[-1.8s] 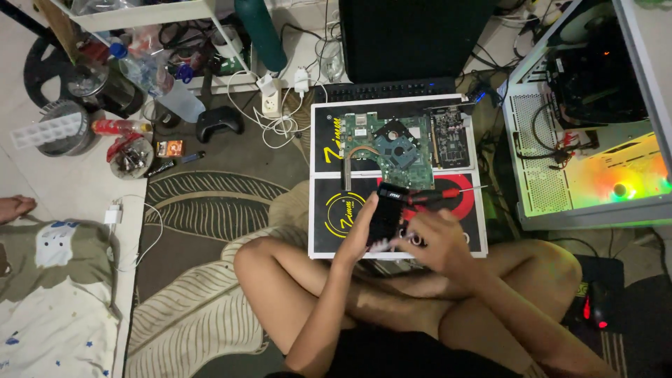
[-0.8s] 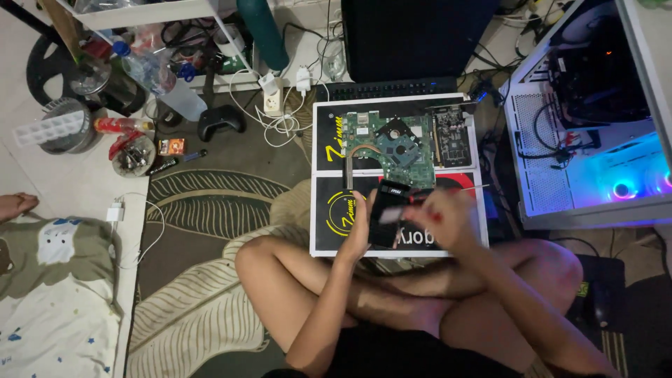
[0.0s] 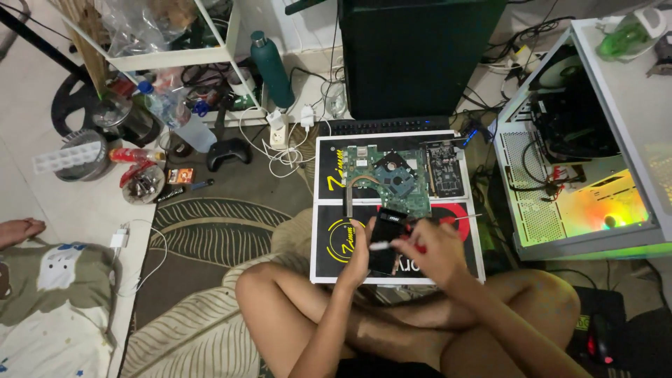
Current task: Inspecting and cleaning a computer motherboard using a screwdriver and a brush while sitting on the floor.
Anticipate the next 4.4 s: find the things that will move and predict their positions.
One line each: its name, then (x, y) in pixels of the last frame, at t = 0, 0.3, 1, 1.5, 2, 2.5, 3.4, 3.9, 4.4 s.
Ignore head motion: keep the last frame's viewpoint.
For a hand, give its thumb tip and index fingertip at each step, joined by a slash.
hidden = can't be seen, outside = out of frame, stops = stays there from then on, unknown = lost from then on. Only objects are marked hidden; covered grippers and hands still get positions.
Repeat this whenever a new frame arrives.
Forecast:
black finned heatsink: (385, 239) (383, 237) (389, 242) (390, 245) (387, 249) (386, 250) (395, 257) (401, 256) (389, 253)
white toothbrush: (395, 244) (413, 227) (396, 262) (432, 238) (444, 236) (433, 241) (396, 248) (407, 248) (452, 244)
left hand: (354, 218)/(378, 214) (375, 217)/(389, 218) (365, 224)/(395, 220) (365, 222)/(398, 220) (365, 223)/(395, 221) (364, 225)/(393, 222) (375, 239)/(383, 230) (387, 239)/(395, 230) (370, 228)/(396, 230)
right hand: (396, 243)/(416, 242) (422, 231)/(431, 232) (412, 284)/(410, 270) (449, 262)/(451, 252) (456, 252)/(465, 259) (451, 255)/(452, 254) (408, 251)/(421, 254) (424, 253)/(430, 247) (467, 252)/(473, 254)

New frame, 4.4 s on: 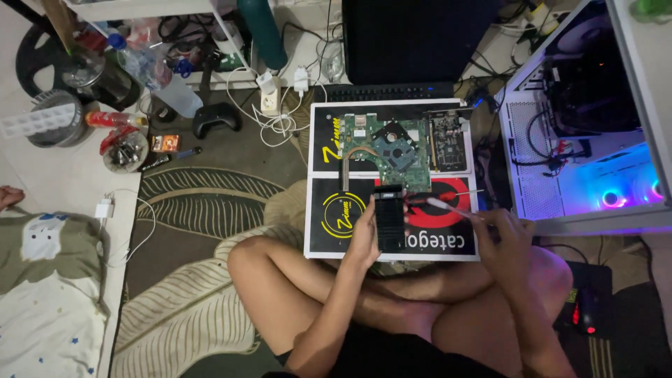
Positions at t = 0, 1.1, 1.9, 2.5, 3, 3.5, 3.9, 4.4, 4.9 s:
white toothbrush: (456, 211) (407, 225) (402, 227) (402, 229) (407, 231) (417, 231) (435, 225) (444, 229) (442, 229)
right hand: (471, 219)/(477, 222) (414, 227)/(430, 225) (411, 227)/(426, 226) (409, 227)/(426, 229) (421, 233)/(431, 231) (430, 234)/(442, 235) (444, 226)/(461, 229) (454, 227)/(470, 233) (452, 230)/(470, 234)

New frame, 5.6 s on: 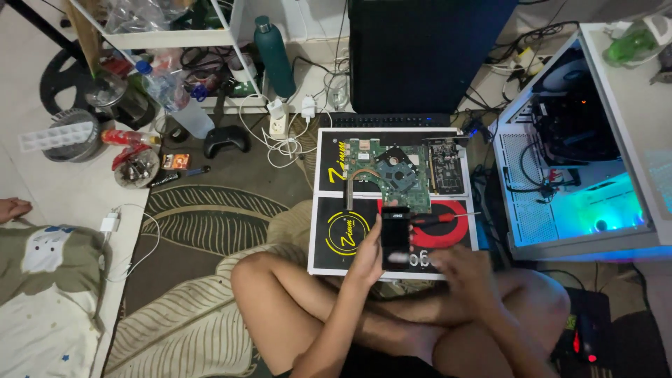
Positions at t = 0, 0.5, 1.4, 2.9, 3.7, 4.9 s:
black finned heatsink: (396, 238) (398, 244) (398, 245) (398, 244) (397, 243) (405, 251)
white toothbrush: (416, 258) (424, 240) (420, 249) (420, 238) (409, 254) (412, 270)
left hand: (378, 216)/(397, 207) (385, 210)/(409, 214) (387, 216)/(405, 212) (361, 215)/(404, 214) (355, 215)/(400, 219) (416, 265)/(415, 240)
right hand: (429, 268)/(430, 262) (444, 244)/(444, 243) (435, 251)/(442, 256) (435, 242)/(439, 244) (425, 255)/(426, 255) (418, 291)/(414, 280)

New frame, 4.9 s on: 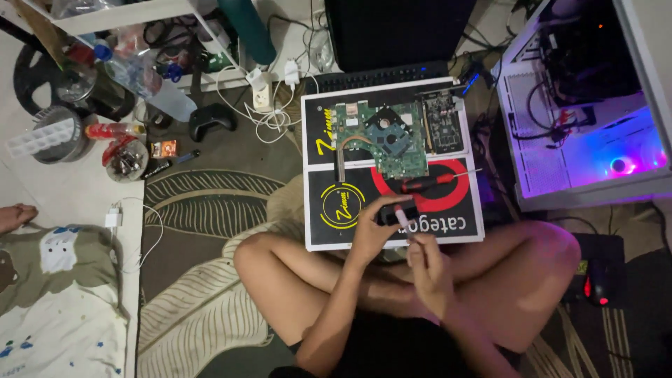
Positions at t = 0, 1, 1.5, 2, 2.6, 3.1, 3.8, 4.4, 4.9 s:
white toothbrush: (407, 230) (402, 238) (442, 228) (409, 236) (415, 232) (412, 233) (404, 232) (414, 232) (402, 235)
right hand: (415, 250)/(410, 239) (409, 260)/(405, 252) (447, 248)/(437, 244) (416, 261)/(407, 255) (423, 251)/(411, 248) (417, 251)/(412, 247) (412, 252)/(408, 248) (424, 249)/(414, 251) (407, 254)/(402, 250)

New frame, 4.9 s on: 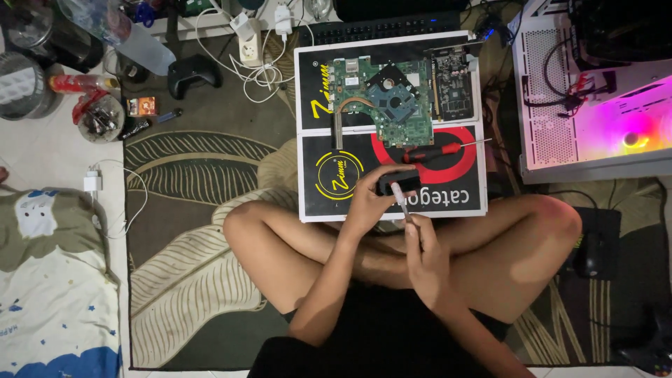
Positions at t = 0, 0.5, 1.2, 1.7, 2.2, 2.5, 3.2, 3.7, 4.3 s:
black finned heatsink: (398, 182) (398, 183) (399, 183) (399, 184) (398, 181) (397, 184) (384, 178) (386, 188) (383, 186)
white toothbrush: (403, 206) (409, 203) (410, 206) (419, 203) (398, 236) (396, 239) (417, 207) (411, 186) (429, 162)
left hand: (418, 196)/(414, 171) (414, 198)/(411, 170) (411, 199)/(409, 171) (417, 198)/(413, 171) (410, 197)/(409, 170) (410, 200)/(408, 173) (376, 159)/(377, 155) (377, 162)/(396, 171) (373, 163)/(392, 172)
right hand: (408, 227)/(403, 221) (416, 225)/(409, 220) (418, 226)/(407, 224) (426, 227)/(417, 222) (406, 257)/(400, 248) (406, 259)/(399, 249) (428, 211)/(427, 209) (417, 189)/(428, 193) (428, 166)/(447, 167)

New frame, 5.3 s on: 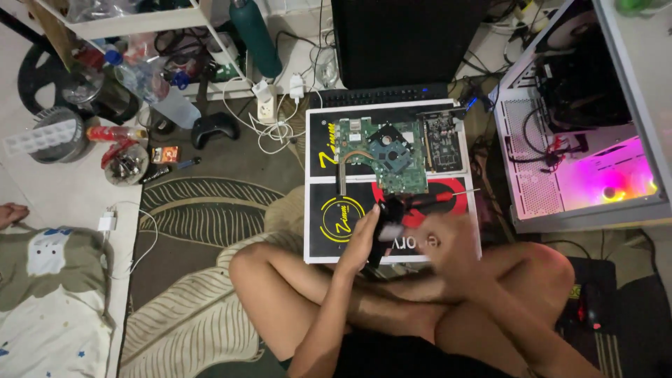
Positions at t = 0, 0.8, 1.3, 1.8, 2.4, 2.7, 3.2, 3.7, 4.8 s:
white toothbrush: (406, 232) (416, 225) (400, 255) (401, 248) (400, 254) (399, 261) (427, 215) (405, 227) (394, 257)
left hand: (375, 211)/(390, 210) (379, 209)/(395, 207) (379, 209)/(391, 208) (380, 205)/(393, 205) (381, 202)/(386, 207) (386, 199)/(390, 205) (379, 204)/(392, 204) stops
right hand: (414, 239)/(423, 241) (418, 227)/(440, 237) (397, 252)/(420, 256) (402, 248)/(413, 249) (394, 251)/(415, 253) (394, 260)/(414, 258) (429, 217)/(438, 230) (406, 231)/(422, 235) (386, 255)/(410, 250)

